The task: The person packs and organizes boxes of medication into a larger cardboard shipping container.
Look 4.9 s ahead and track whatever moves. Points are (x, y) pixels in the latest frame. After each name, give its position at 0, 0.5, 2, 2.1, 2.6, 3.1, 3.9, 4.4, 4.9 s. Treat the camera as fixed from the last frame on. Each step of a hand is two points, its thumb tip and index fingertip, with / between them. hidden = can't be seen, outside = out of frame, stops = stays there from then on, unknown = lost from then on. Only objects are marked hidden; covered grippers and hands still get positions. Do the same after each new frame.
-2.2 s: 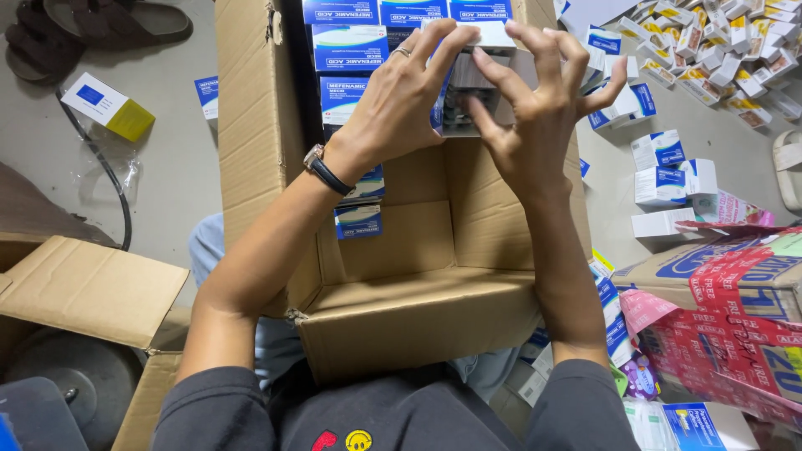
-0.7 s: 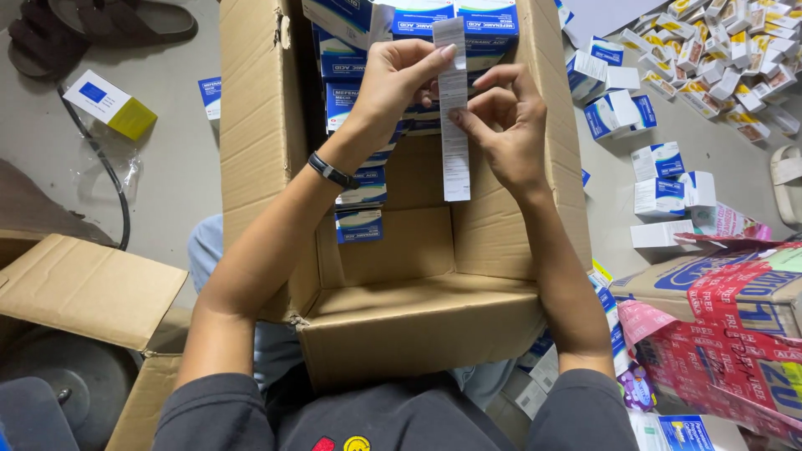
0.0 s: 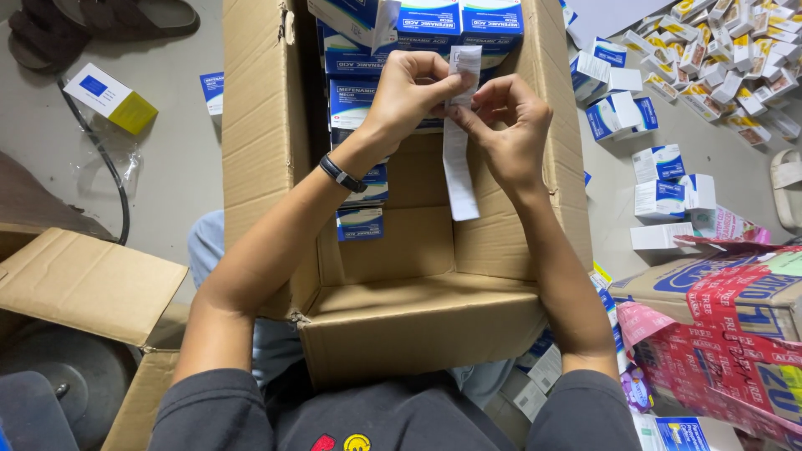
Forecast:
white paper instruction leaflet: (460, 130) (466, 121) (483, 85) (487, 87) (494, 76) (488, 72) (489, 69) (476, 81) (474, 108)
left hand: (468, 75)/(459, 89) (470, 81)/(440, 96) (468, 101)/(503, 46) (476, 103)/(504, 54) (457, 86)/(491, 31) (455, 99)/(477, 11) (455, 113)/outside (452, 43)/outside (453, 45)/(466, 37)
right hand: (452, 110)/(472, 101) (473, 98)/(471, 87) (483, 80)/(521, 45) (482, 80)/(519, 49) (517, 72)/(541, 62) (505, 86)/(530, 37) (500, 107)/(551, 21) (484, 132)/(537, 24) (486, 110)/(523, 39)

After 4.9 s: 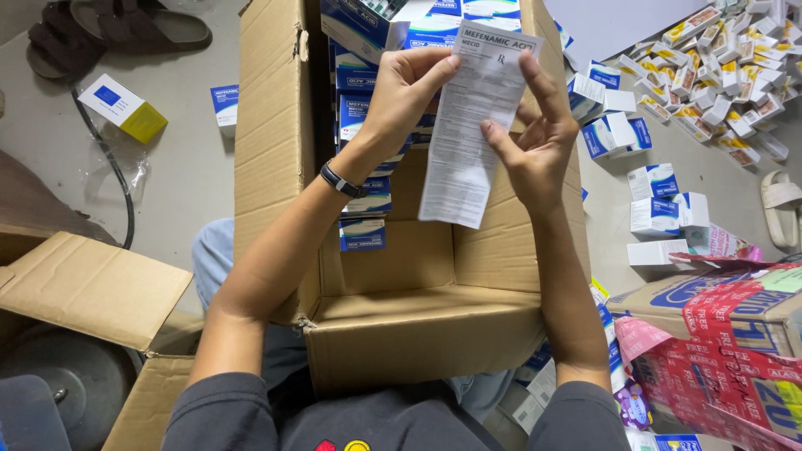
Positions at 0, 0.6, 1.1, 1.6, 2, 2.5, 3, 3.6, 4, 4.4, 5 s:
white paper instruction leaflet: (476, 123) (463, 138) (464, 130) (461, 128) (461, 120) (472, 98) (474, 101) (447, 92) (430, 71) (443, 75) (468, 100)
left hand: (457, 64)/(469, 56) (469, 88)/(475, 76) (462, 78)/(469, 67) (459, 75)/(467, 64) (453, 66)/(459, 56) (457, 70)/(458, 44) (467, 86)/(475, 59) (453, 75)/(453, 67) (430, 45)/(425, 39) (432, 48)/(431, 45) (444, 49)/(467, 62)
right hand: (487, 125)/(524, 60) (483, 127)/(482, 76) (492, 121)/(495, 73) (485, 127)/(488, 74) (476, 128)/(487, 78) (485, 105)/(502, 87) (478, 106)/(484, 77) (472, 115)/(479, 77) (463, 121)/(488, 85) (496, 109)/(505, 98) (468, 122)/(479, 82)

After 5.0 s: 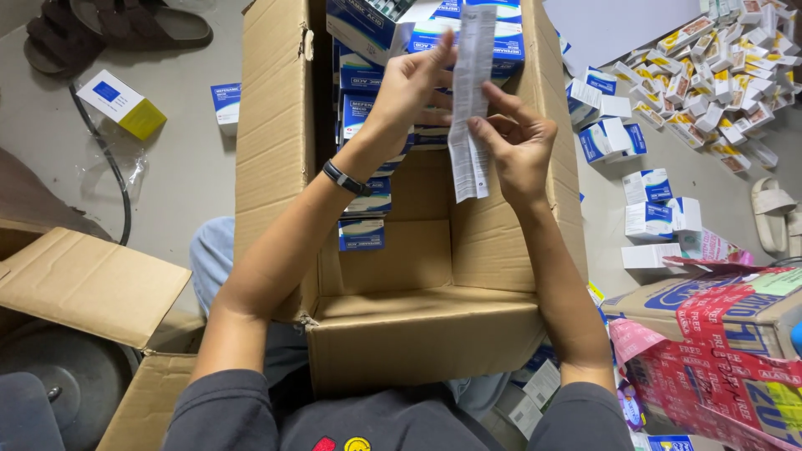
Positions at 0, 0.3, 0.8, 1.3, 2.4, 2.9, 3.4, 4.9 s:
blue and white medicine box: (366, 26) (366, 26) (366, 26) (366, 26) (372, 25) (449, 34) (520, 74) (520, 104)
white paper instruction leaflet: (471, 103) (481, 98) (455, 95) (444, 88) (506, 124) (539, 134) (538, 97) (573, 109)
left hand: (448, 52)/(470, 65) (467, 77)/(480, 62) (454, 67)/(453, 67) (445, 53)/(440, 58) (376, 9)/outside (461, 69)/outside (479, 125)/(483, 24) (470, 151)/(505, 47)
right hand: (470, 124)/(482, 85) (473, 119)/(491, 78) (450, 138)/(457, 105) (447, 157)/(445, 137) (512, 104)/(519, 107) (576, 88)/(568, 59) (533, 104)/(558, 68) (552, 128)/(529, 84)

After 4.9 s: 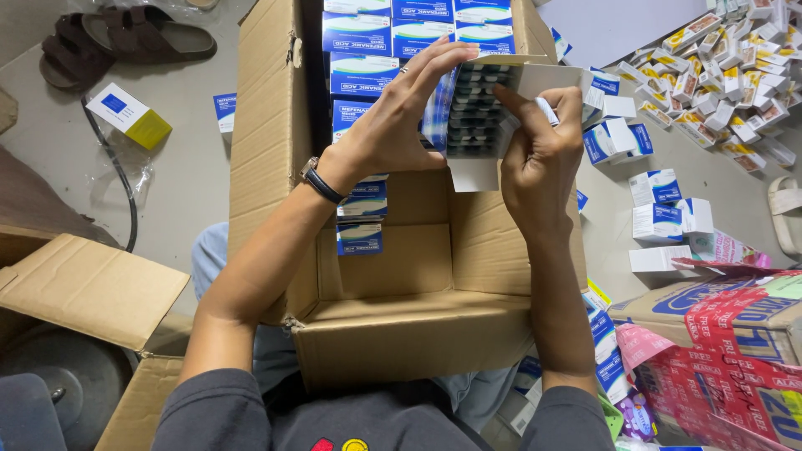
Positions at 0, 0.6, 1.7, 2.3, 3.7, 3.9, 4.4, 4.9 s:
blue and white medicine box: (471, 110) (469, 106) (469, 102) (468, 99) (472, 103) (471, 103) (470, 99) (454, 73)
white paper instruction leaflet: (545, 113) (544, 114) (540, 117) (533, 120) (499, 136) (500, 134) (495, 128) (508, 99)
left hand: (450, 156)/(474, 53) (450, 156)/(469, 48) (449, 151)/(463, 43) (451, 150)/(460, 40) (459, 152)/(473, 53) (458, 155)/(475, 56) (461, 157)/(463, 44) (454, 128)/(447, 73)
right hand: (526, 132)/(499, 88) (522, 134)/(491, 101) (519, 150)/(485, 125) (514, 156)/(485, 140) (472, 127)/(483, 107) (476, 127)/(488, 107) (488, 115)/(504, 103) (528, 136)/(529, 103)

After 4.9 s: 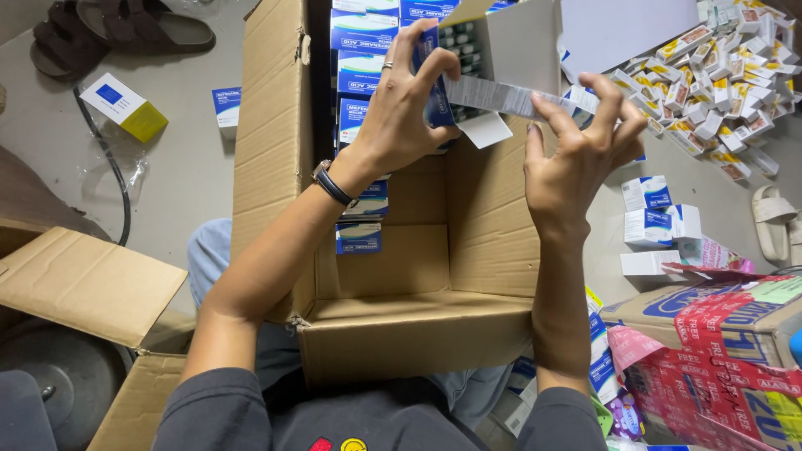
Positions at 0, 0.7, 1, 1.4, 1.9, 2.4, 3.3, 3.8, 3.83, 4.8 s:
blue and white medicine box: (459, 73) (463, 74) (459, 70) (452, 74) (454, 65) (461, 71) (486, 86) (492, 91) (493, 91) (497, 97)
white paper instruction leaflet: (511, 100) (503, 95) (486, 96) (468, 117) (482, 105) (487, 99) (509, 117) (520, 130) (520, 130) (524, 148)
left hand: (456, 128)/(451, 73) (457, 132)/(456, 80) (461, 127)/(452, 75) (454, 123)/(453, 77) (446, 119)/(448, 74) (450, 120)/(449, 72) (467, 131)/(469, 97) (483, 134)/(479, 110) (483, 134)/(480, 110) (489, 136)/(486, 120)
right hand: (529, 138)/(532, 106) (538, 116)/(543, 108) (510, 128)/(515, 112) (475, 142)/(486, 140) (497, 137)/(507, 131) (504, 129)/(515, 93) (531, 105)/(542, 89) (541, 111)/(561, 113) (541, 111)/(561, 114) (538, 113)/(546, 123)

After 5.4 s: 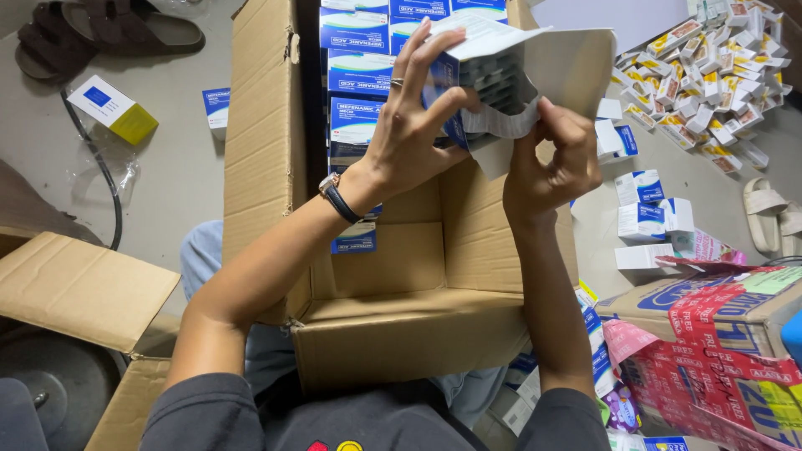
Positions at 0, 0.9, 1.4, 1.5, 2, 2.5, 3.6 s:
blue and white medicine box: (484, 85) (464, 75) (457, 70) (455, 69) (454, 70) (455, 65) (482, 104)
white paper instruction leaflet: (504, 124) (470, 96) (467, 88) (464, 87) (467, 82) (462, 82) (488, 113)
left hand: (473, 137)/(464, 106) (468, 127)/(457, 70) (464, 124)/(443, 46) (462, 119)/(441, 43) (456, 112)/(440, 39) (460, 126)/(430, 15) (486, 152)/(477, 76)
right hand: (527, 113)/(542, 105) (496, 136)/(490, 79) (470, 140)/(455, 96) (465, 143)/(448, 98) (453, 138)/(443, 92) (443, 144)/(469, 75) (496, 120)/(613, 84)

